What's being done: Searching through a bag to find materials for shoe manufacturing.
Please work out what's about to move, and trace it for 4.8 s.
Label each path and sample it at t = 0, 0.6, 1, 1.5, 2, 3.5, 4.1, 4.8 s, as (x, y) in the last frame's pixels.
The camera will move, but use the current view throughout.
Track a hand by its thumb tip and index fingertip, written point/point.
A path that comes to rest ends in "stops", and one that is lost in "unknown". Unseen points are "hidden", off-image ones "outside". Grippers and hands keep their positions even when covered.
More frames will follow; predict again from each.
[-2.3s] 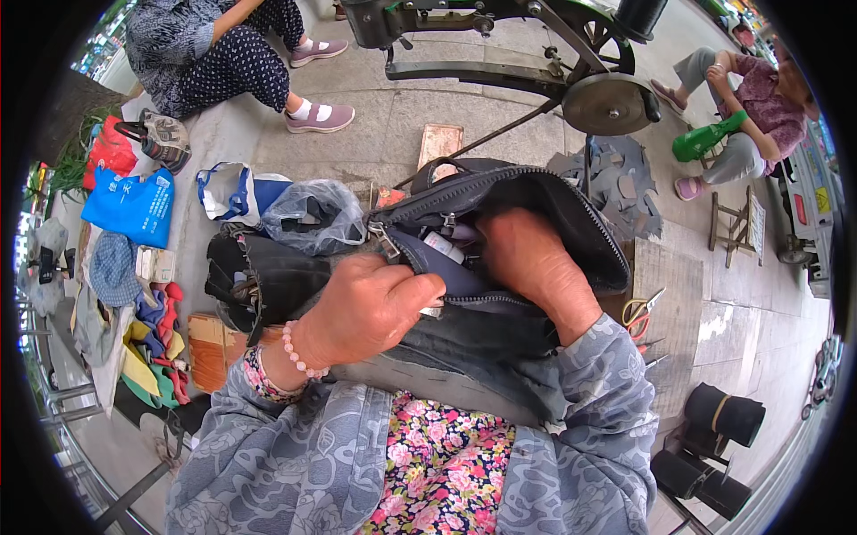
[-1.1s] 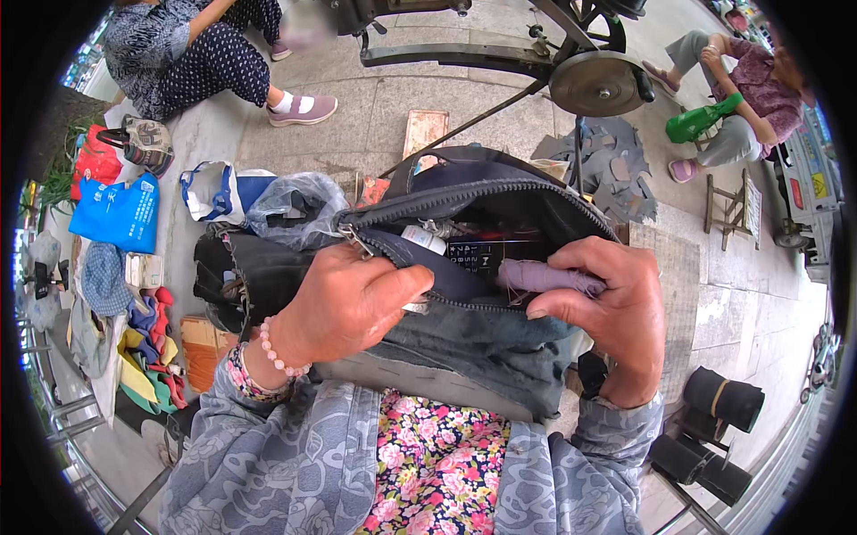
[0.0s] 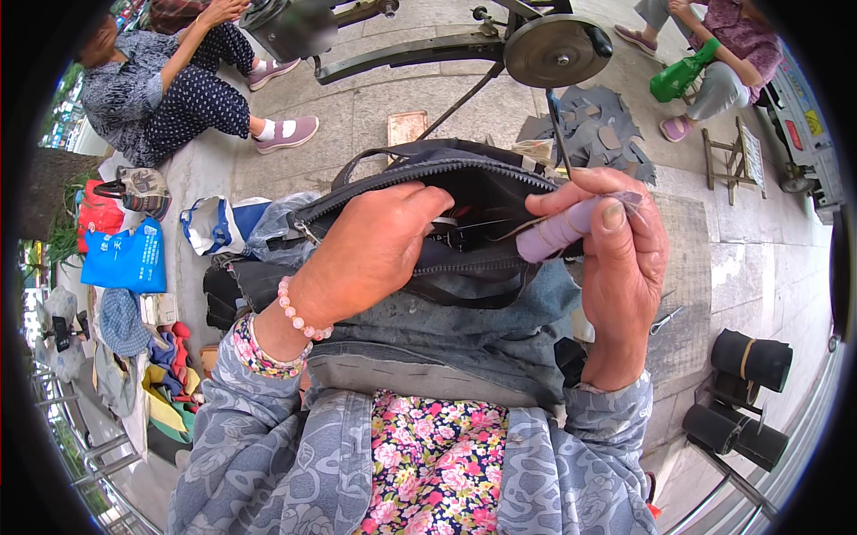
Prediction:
black zippered handbag: (449, 221) (409, 223) (436, 210) (450, 216) (438, 207) (435, 240) (443, 239) (427, 227)
lilac thread spool: (569, 227) (450, 254) (396, 235) (421, 217) (474, 281) (475, 303) (461, 340) (469, 301)
silver metal bangle: (443, 221) (280, 315) (311, 279) (351, 286) hidden (281, 318) (317, 246) (316, 282)
left hand: (421, 231)/(446, 203) (296, 274)/(292, 249) (313, 254)/(325, 229) (341, 276)/(357, 256) (348, 309)/(364, 283) (324, 309)/(316, 255) (322, 185)/(317, 173) (324, 293)/(350, 250)
right hand: (605, 198)/(577, 169) (450, 254)/(441, 230) (398, 243)/(409, 230) (385, 223)/(384, 201) (477, 276)/(477, 257) (472, 302)/(454, 253) (478, 333)/(463, 313) (482, 305)/(464, 288)

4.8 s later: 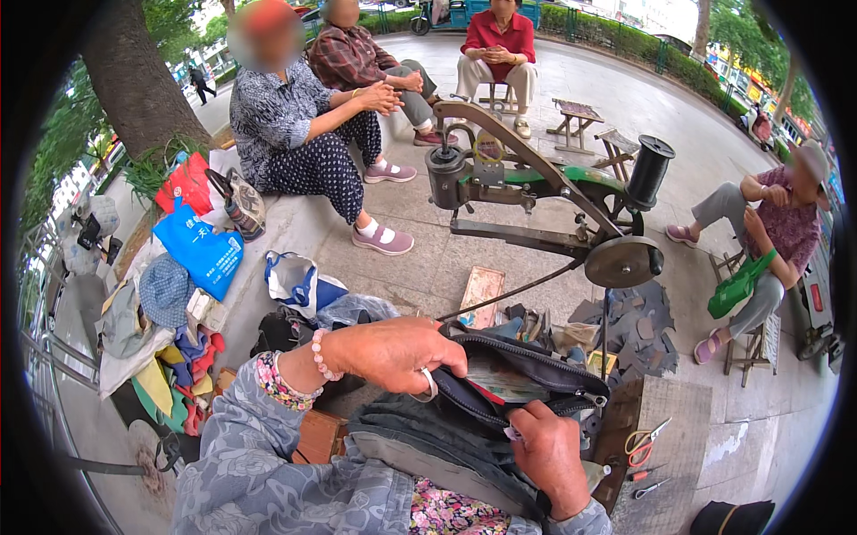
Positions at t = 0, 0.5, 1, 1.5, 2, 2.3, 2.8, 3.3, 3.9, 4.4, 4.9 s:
black zippered handbag: (509, 377) (514, 388) (523, 390) (524, 388) (506, 385) (512, 393) (524, 388) (502, 399) (502, 398) (495, 404) (494, 414)
lilac thread spool: (513, 433) (515, 441) (503, 445) (641, 439) (625, 441) (615, 442) (602, 454) hidden hidden hidden hidden
silver metal bangle: (427, 385) (460, 378) hidden hidden hidden hidden hidden hidden hidden hidden hidden
left hand: (431, 395)/(459, 375) (442, 371)/(465, 369) (498, 382)/(510, 379) (502, 403)/(511, 384) (464, 427)/(464, 423) (453, 400)/(467, 388) (528, 427)/(556, 396) (524, 453)/(532, 447) (515, 458)/(529, 453) (484, 435)/(498, 433) (441, 392)/(448, 385)
right hand: (520, 439)/(514, 423) (520, 442)/(517, 429) (501, 442)/(510, 434) (613, 429)/(623, 406) (584, 417)/(583, 394) (583, 435)/(585, 421) (575, 456)/(580, 424) (541, 459)/(546, 437) (535, 470)/(541, 446) (546, 481)/(546, 457) (538, 483)/(537, 453)

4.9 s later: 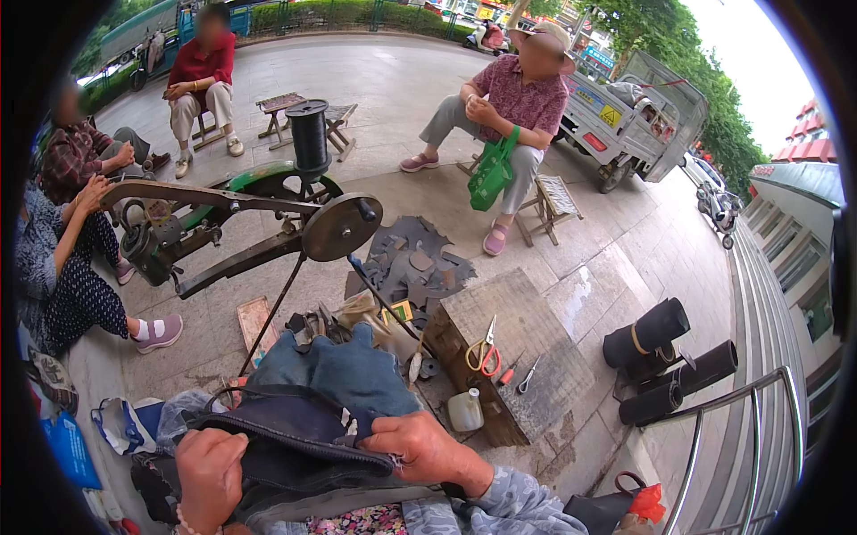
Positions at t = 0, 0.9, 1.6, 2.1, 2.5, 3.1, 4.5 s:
black zippered handbag: (295, 441) (291, 434) (305, 436) (300, 442) (294, 450) (297, 440) (229, 477)
lilac thread spool: hidden (409, 448) hidden hidden hidden hidden (212, 369)
left hand: (240, 454)/(239, 445) outside (288, 441)/(277, 412) (261, 423)/(259, 416) (227, 442)/(224, 447) (232, 443)/(209, 446) (196, 456)/(189, 449)
right hand: (394, 464)/(362, 445) (388, 456)/(370, 436) (384, 450)/(376, 430) (386, 451)/(386, 433) (395, 459)/(395, 440) (411, 413)/(416, 400) (210, 319)/(199, 327)

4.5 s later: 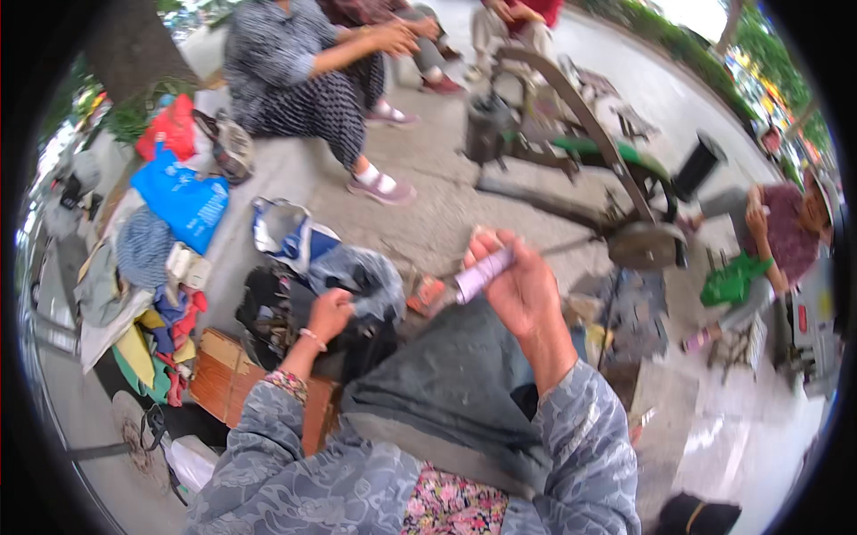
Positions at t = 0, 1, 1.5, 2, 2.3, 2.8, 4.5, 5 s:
lilac thread spool: (482, 274) (407, 237) (440, 285) (426, 297) (421, 300) (423, 301) (461, 310) (458, 317)
left hand: (351, 308)/(347, 297) (389, 256)/(390, 243) (408, 310)/(420, 300) (427, 327)/(427, 305) (418, 323)/(417, 304) (418, 323)/(412, 300) outside unknown
right hand: (520, 237)/(500, 233) (451, 248)/(444, 234) (451, 297)/(448, 280) (435, 315)/(434, 306) (436, 314)/(435, 318) (430, 323)/(430, 328) (495, 310)/(489, 302) (491, 311)/(485, 306)

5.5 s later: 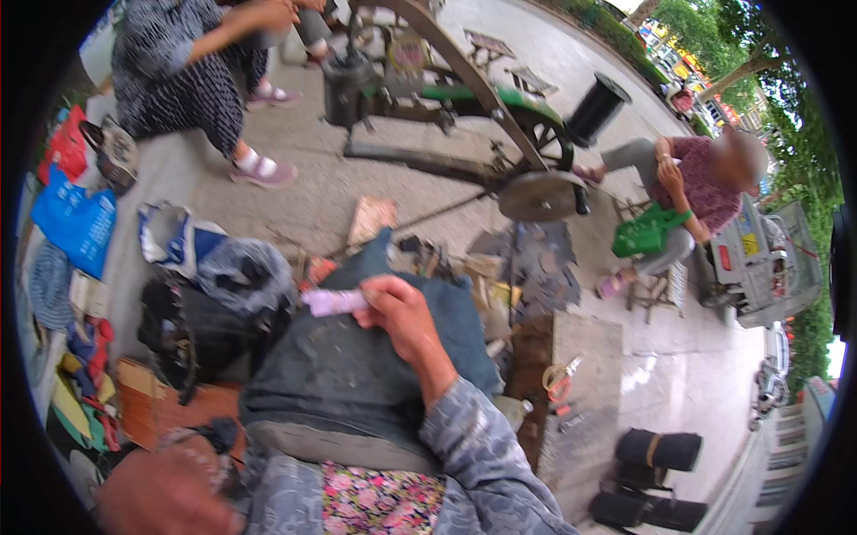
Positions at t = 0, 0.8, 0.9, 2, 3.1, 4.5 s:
lilac thread spool: (335, 302) (366, 316) (365, 313) (357, 312) (357, 309) (351, 309)
left hand: (235, 518)/(216, 524) (354, 335)/(356, 307) (353, 332)/(354, 305) (345, 325)/(352, 317) (349, 330)/(355, 314) (345, 324)/(352, 317)
right hand: (372, 290)/(365, 287) (399, 329)/(394, 304) (397, 323)/(393, 298) (388, 304)/(385, 290) (365, 314)/(371, 307) (364, 316)/(367, 306)

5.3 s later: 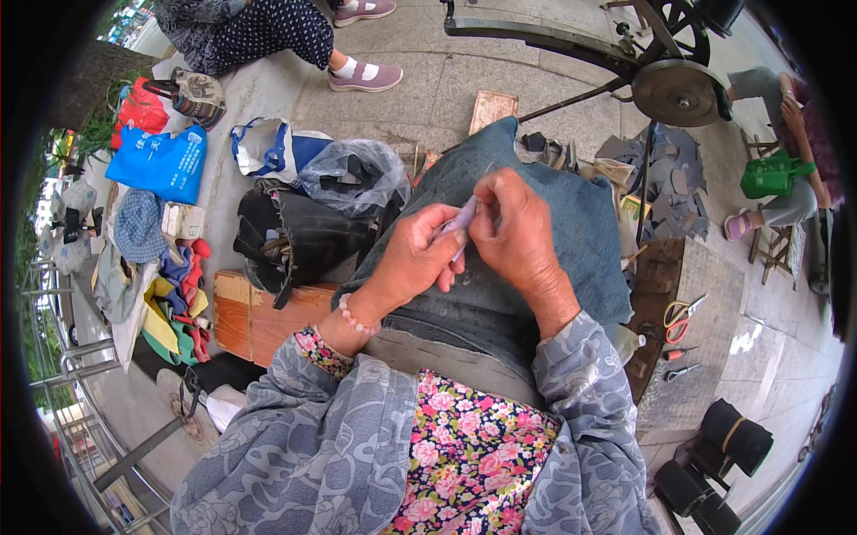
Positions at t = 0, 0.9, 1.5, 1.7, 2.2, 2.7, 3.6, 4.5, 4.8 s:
lilac thread spool: (461, 221) (459, 208) (457, 223) (458, 218) (455, 192) (460, 197) (480, 210) (351, 222) (393, 244)
left hand: (464, 232)/(469, 225) (459, 235)/(450, 211) (463, 237)/(460, 209) (465, 232)/(463, 211) (431, 206)/(444, 214) (441, 211)/(451, 223) (466, 226)/(474, 231) (370, 233)/(361, 230) (394, 262)/(387, 258)
right hand: (483, 207)/(483, 194) (475, 213)/(475, 207) (482, 213)/(480, 202) (488, 209)/(486, 195) (512, 191)/(522, 182) (478, 202)/(484, 192) (491, 201)/(491, 177) (475, 230)/(475, 223) (481, 224)/(482, 221)

